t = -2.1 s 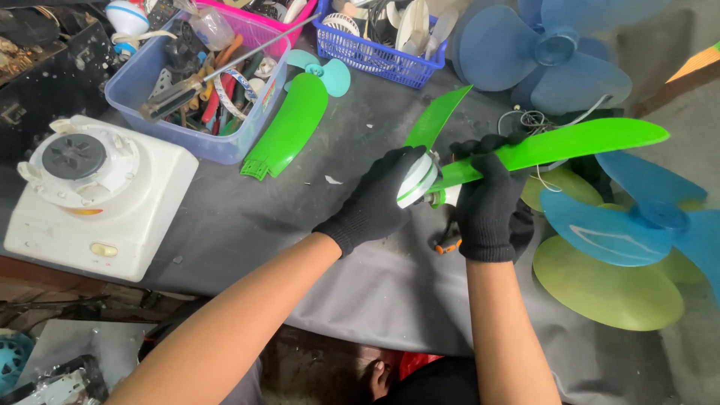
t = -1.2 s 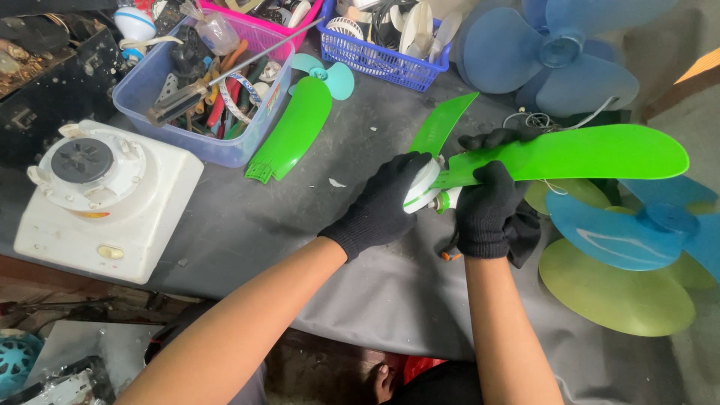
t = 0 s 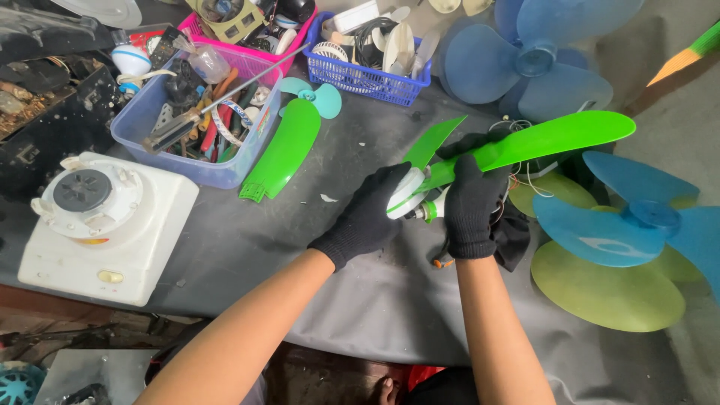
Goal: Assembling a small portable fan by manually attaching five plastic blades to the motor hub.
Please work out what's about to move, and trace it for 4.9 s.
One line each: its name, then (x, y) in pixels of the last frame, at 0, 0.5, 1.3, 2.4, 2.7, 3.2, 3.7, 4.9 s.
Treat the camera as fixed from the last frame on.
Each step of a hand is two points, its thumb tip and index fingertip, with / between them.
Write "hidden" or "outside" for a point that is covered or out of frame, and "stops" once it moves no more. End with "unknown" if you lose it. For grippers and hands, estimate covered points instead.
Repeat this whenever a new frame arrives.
white and green fan motor hub: (405, 194) (401, 191) (398, 186) (396, 190) (392, 185) (392, 182) (392, 185) (401, 191)
green plastic fan blade: (534, 142) (522, 127) (562, 124) (518, 134) (492, 107) (495, 110) (489, 103) (468, 97)
left hand: (392, 218)/(410, 165) (393, 211)/(406, 164) (389, 213)/(399, 158) (385, 217)/(402, 164) (387, 216)/(399, 164) (384, 209)/(392, 161) (384, 207)/(391, 162) (483, 123)/(479, 73)
right hand: (449, 152)/(474, 130) (438, 137)/(452, 133) (513, 115)/(520, 110) (455, 151)/(461, 142) (427, 148)/(431, 135) (424, 150)/(428, 134) (414, 148)/(427, 143) (407, 152)/(418, 148)

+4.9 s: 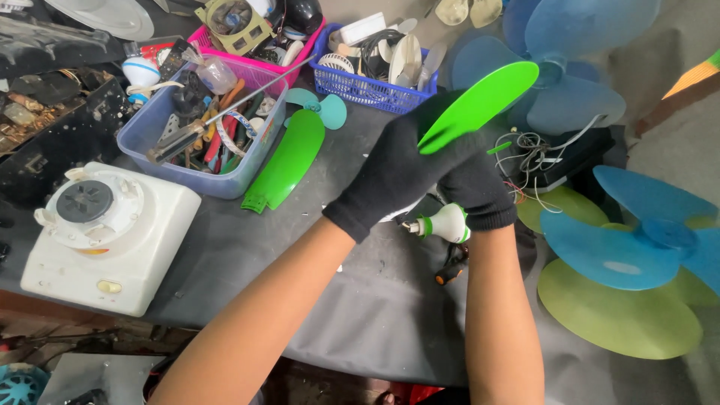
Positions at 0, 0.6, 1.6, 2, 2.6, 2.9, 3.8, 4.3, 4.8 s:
white and green fan motor hub: (401, 207) (396, 205) (394, 192) (381, 194) (388, 209) (392, 205) (381, 200) (377, 195) (384, 199)
green plastic fan blade: (467, 115) (467, 111) (389, 96) (298, 106) (307, 115) (306, 119) (307, 114) (316, 108) (241, 69)
left hand: (481, 142)/(476, 91) (489, 116)/(478, 144) (403, 142)/(402, 149) (331, 117)/(327, 121) (349, 129)/(345, 126) (351, 146)/(341, 128) (313, 123)/(320, 132) (348, 117)/(345, 126) (298, 94)/(280, 84)
right hand: (406, 168)/(418, 164) (398, 161)/(405, 166) (364, 214)/(403, 153) (357, 212)/(402, 153) (416, 159)/(434, 162) (418, 156)/(446, 157) (358, 236)/(386, 164) (360, 221)/(378, 173) (369, 192)/(388, 168)

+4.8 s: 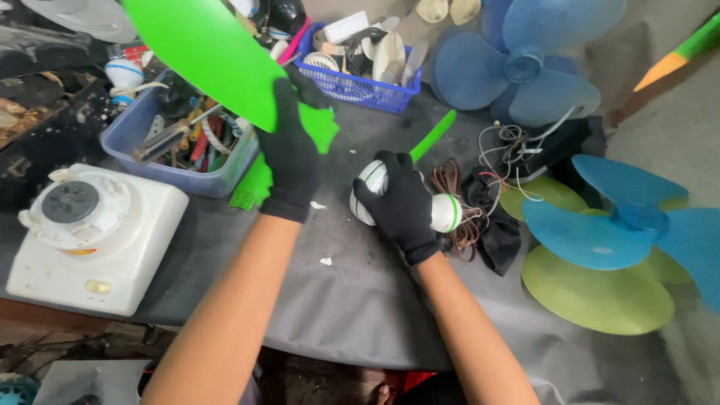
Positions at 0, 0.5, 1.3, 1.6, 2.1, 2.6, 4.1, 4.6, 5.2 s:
green plastic fan blade: (225, 65) (278, 80) (334, 92) (333, 91) (329, 92) (333, 102) (317, 107) (320, 113) (298, 110)
left hand: (282, 88)/(264, 80) (309, 94)/(320, 117) (361, 127)/(338, 101) (357, 130)/(335, 103) (359, 128)/(328, 104) (362, 153)/(362, 139) (360, 152)/(353, 144) (369, 154)/(362, 144) (348, 131)/(340, 129)
right hand: (356, 185)/(374, 161) (342, 195)/(373, 162) (349, 205)/(376, 162) (351, 206)/(376, 164) (349, 204)/(374, 163) (348, 205)/(375, 162) (339, 209)/(367, 165) (341, 218)/(369, 167) (375, 216)/(394, 171)

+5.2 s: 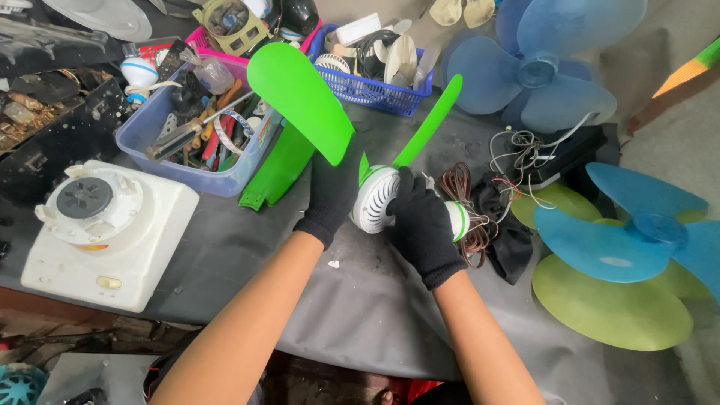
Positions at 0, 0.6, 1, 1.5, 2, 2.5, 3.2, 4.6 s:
white and green fan motor hub: (377, 199) (392, 194) (395, 194) (360, 188) (357, 189) (357, 189) (357, 189) (383, 194)
green plastic fan blade: (312, 109) (325, 110) (345, 108) (313, 125) (298, 127) (298, 127) (298, 127) hidden
green plastic fan blade: (281, 163) (281, 163) (281, 163) (281, 163) (292, 137) (294, 143) (294, 145) (323, 112)
left hand: (361, 132)/(352, 129) (380, 161)/(381, 174) (378, 164)/(366, 162) (319, 154)/(317, 166) (256, 138)/(264, 130) (247, 131)/(253, 125) (250, 131)/(257, 123) (373, 141)/(363, 129)
right hand: (385, 218)/(405, 173) (412, 191)/(424, 193) (413, 192)/(426, 196) (360, 192)/(351, 171) (231, 205)/(239, 178) (262, 215)/(256, 193) (261, 200)/(265, 192) (379, 207)/(389, 176)

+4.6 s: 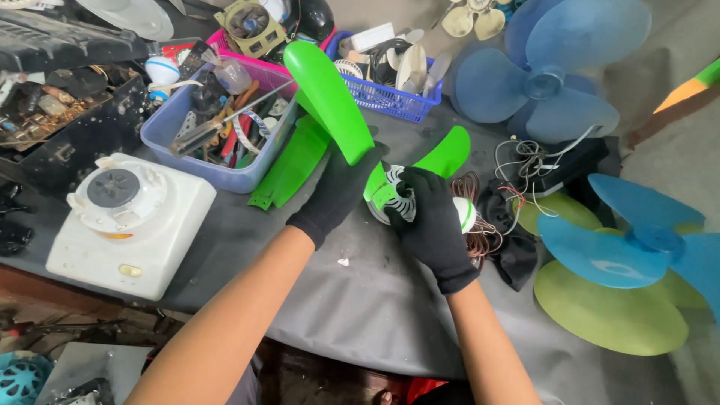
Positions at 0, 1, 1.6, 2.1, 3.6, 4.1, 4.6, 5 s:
white and green fan motor hub: (396, 196) (401, 184) (396, 184) (401, 185) (398, 181) (405, 187) (403, 189) (414, 179)
green plastic fan blade: hidden (351, 114) (368, 88) (361, 95) (360, 93) (416, 81) (429, 81) (474, 69)
green plastic fan blade: (339, 116) (317, 118) (335, 121) (337, 123) (350, 138) (380, 138) (385, 139) (370, 145)
left hand: (388, 145)/(378, 133) (363, 153)/(359, 142) (379, 155)/(375, 149) (381, 153)/(378, 147) (401, 183)/(388, 161) (398, 192)/(388, 165) (398, 197)/(392, 168) (403, 203)/(395, 172)
right hand: (391, 209)/(402, 179) (376, 207)/(417, 172) (375, 222)/(413, 150) (386, 220)/(415, 153) (390, 216)/(407, 151) (385, 195)/(413, 151) (382, 198)/(415, 158) (398, 181)/(424, 151)

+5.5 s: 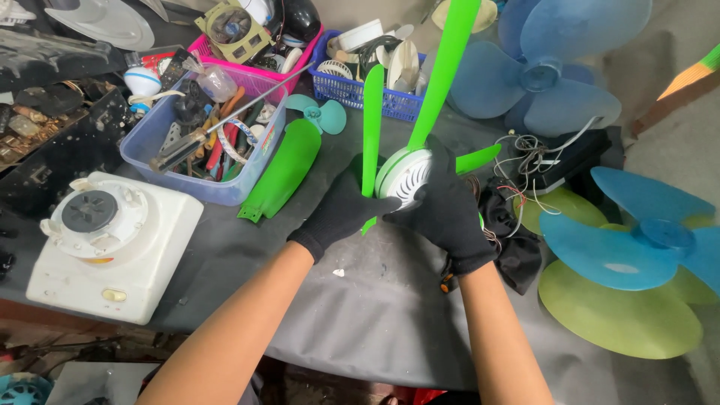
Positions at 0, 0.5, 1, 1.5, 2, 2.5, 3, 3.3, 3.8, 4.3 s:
white and green fan motor hub: (405, 178) (419, 171) (420, 168) (419, 169) (417, 171) (411, 173) (415, 172) stops
green plastic fan blade: (448, 62) (460, 60) (459, 59) (460, 59) (456, 59) (451, 62) (459, 70) (469, 65) stops
green plastic fan blade: (371, 141) (323, 120) (291, 135) (300, 150) (298, 159) (289, 158) (297, 149) (306, 139) (314, 141) (316, 146)
left hand: (400, 200)/(389, 173) (347, 174)/(356, 152) (361, 132)/(344, 125) (377, 141)/(346, 136) (365, 151)/(341, 147) (359, 150)/(339, 144) (381, 188)/(377, 158) (265, 124)/(239, 107) (294, 113)/(279, 84) (295, 121)/(281, 101)
right hand: (379, 212)/(430, 140) (390, 202)/(448, 138) (396, 198)/(448, 129) (384, 198)/(450, 132) (390, 199)/(444, 135) (385, 202)/(439, 133) (385, 201)/(443, 136) (381, 199)/(455, 135) (378, 201)/(446, 142) (386, 198)/(445, 140)

